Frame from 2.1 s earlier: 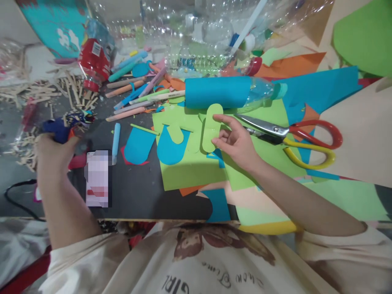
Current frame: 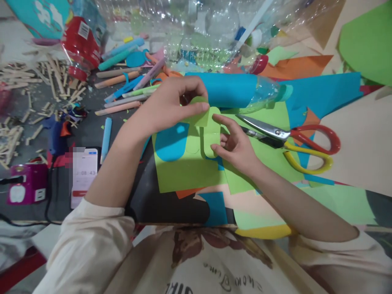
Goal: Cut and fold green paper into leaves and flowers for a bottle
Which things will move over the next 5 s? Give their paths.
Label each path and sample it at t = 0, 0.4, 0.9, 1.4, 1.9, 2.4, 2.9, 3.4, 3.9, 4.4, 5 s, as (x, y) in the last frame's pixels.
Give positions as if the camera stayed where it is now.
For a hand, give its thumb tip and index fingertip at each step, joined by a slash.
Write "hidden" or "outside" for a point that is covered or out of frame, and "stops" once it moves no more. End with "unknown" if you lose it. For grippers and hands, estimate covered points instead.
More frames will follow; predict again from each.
long rounded green paper cutout: (212, 131) (210, 137) (211, 133) (212, 126) (211, 128) (212, 129) (212, 129) (212, 129) (213, 129) (212, 131) (205, 138)
small rounded green paper cutout: (198, 112) (208, 116) (211, 136) (211, 144) (209, 144) (209, 145) (209, 145) (208, 144) (208, 144) (208, 147) (203, 153)
left hand: (209, 106)/(203, 112) (212, 109)/(211, 114) (210, 128)/(209, 130) (206, 157)/(208, 158) (204, 159)/(204, 164) (201, 158)/(202, 164) (202, 159)/(201, 165) (202, 157)/(200, 163) (201, 156)/(201, 162) (199, 157)/(198, 144) (211, 148)/(193, 149)
right hand: (208, 144)/(208, 117) (206, 149)/(206, 116) (206, 145)/(208, 119) (206, 148)/(207, 118) (207, 149)/(205, 117) (207, 148)/(211, 115) (208, 150)/(211, 116) (209, 149)/(211, 116) (211, 148)/(212, 117) (210, 151)/(213, 118) (215, 146)/(210, 125)

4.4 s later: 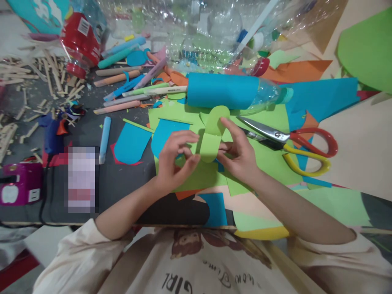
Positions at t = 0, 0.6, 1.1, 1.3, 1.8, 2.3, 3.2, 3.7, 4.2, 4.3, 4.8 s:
long rounded green paper cutout: (214, 132) (206, 139) (209, 143) (209, 142) (208, 142) (209, 144) (210, 159) (208, 153) (207, 152) (206, 152) (206, 156)
small rounded green paper cutout: (209, 148) (206, 154) (208, 157) (209, 157) (208, 157) (209, 158) (212, 164) (211, 157) (210, 154) (208, 154) (206, 161)
left hand: (200, 158)/(200, 145) (212, 149)/(194, 150) (209, 148)/(196, 152) (214, 149)/(196, 153) (207, 149)/(196, 148) (208, 150)/(197, 146) (215, 151)/(206, 155) (207, 145)/(197, 148) (205, 144)/(196, 150) (206, 145)/(196, 149) (210, 151)/(201, 155)
right hand: (211, 152)/(215, 119) (216, 147)/(211, 126) (206, 150)/(220, 156) (206, 147)/(219, 156) (206, 148)/(219, 155) (206, 147)/(216, 155) (205, 151)/(216, 160) (209, 150)/(212, 159) (215, 146)/(214, 160) (212, 149)/(214, 159) (208, 151)/(210, 155)

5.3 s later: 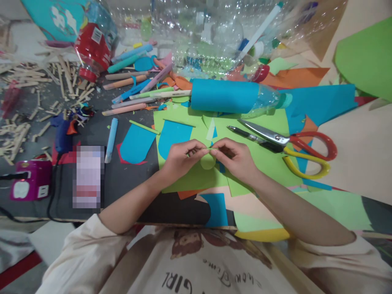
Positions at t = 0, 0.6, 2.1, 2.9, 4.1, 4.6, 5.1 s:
long rounded green paper cutout: (208, 157) (207, 158) (208, 153) (204, 150) (205, 153) (202, 150) hidden
small rounded green paper cutout: (208, 162) (207, 162) (208, 157) (203, 154) (204, 157) (201, 155) hidden
left hand: (211, 149)/(203, 156) (210, 152)/(205, 158) (207, 148)/(203, 152) (199, 144)/(199, 150) (202, 148)/(202, 154) (202, 146)/(205, 145) (243, 173)/(233, 132)
right hand: (208, 151)/(213, 156) (208, 152)/(211, 158) (209, 147)/(215, 152) (217, 142)/(217, 154) unknown

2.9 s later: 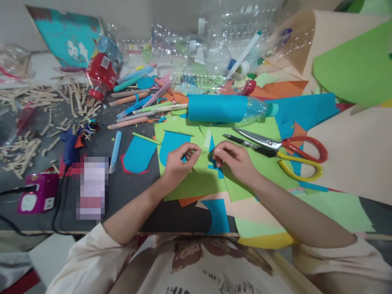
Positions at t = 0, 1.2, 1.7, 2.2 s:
left hand: (198, 152)/(198, 157) (201, 156)/(201, 161) (200, 154)/(204, 152) (236, 178)/(228, 140)

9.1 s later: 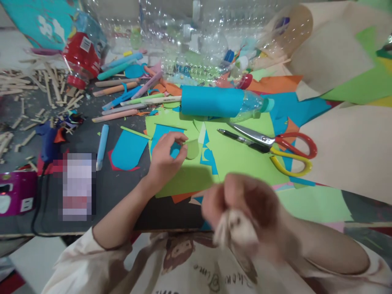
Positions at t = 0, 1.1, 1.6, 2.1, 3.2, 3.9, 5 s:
long rounded green paper cutout: (192, 149) (200, 156) (203, 152) (201, 156) (198, 154) stops
small rounded green paper cutout: (192, 152) (200, 162) (202, 157) (200, 161) (198, 164) stops
beige tissue: (236, 232) (295, 110) stops
left hand: (183, 144)/(186, 143) (193, 149)/(196, 150) (204, 161)/(206, 146) (198, 152)/(199, 152) (193, 148)/(193, 151) (193, 149)/(190, 154) (195, 150)/(188, 162)
right hand: (236, 258)/(248, 236) (200, 156)/(202, 149) (204, 151)/(206, 142) (203, 154)/(206, 150) (211, 150)/(202, 149) (196, 157)/(207, 160) (203, 150)/(211, 162)

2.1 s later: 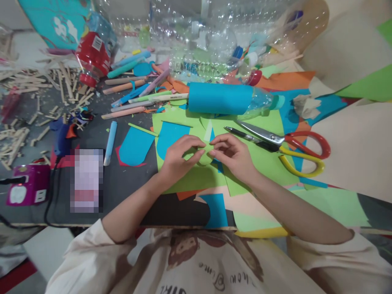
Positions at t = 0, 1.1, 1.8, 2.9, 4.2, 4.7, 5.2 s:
long rounded green paper cutout: (206, 154) (204, 151) (206, 150) (205, 150) (206, 152) (206, 146) (205, 142)
left hand: (203, 150)/(205, 150) (199, 145)/(198, 148) (199, 146)/(196, 152) (201, 147)/(193, 159) (202, 154)/(190, 161) (199, 149)/(195, 157) (208, 153)/(200, 152)
right hand: (210, 151)/(212, 147) (217, 147)/(208, 146) (201, 154)/(213, 158) (210, 147)/(217, 159) (204, 154)/(213, 160) (211, 146)/(215, 154) (209, 153)/(204, 153)

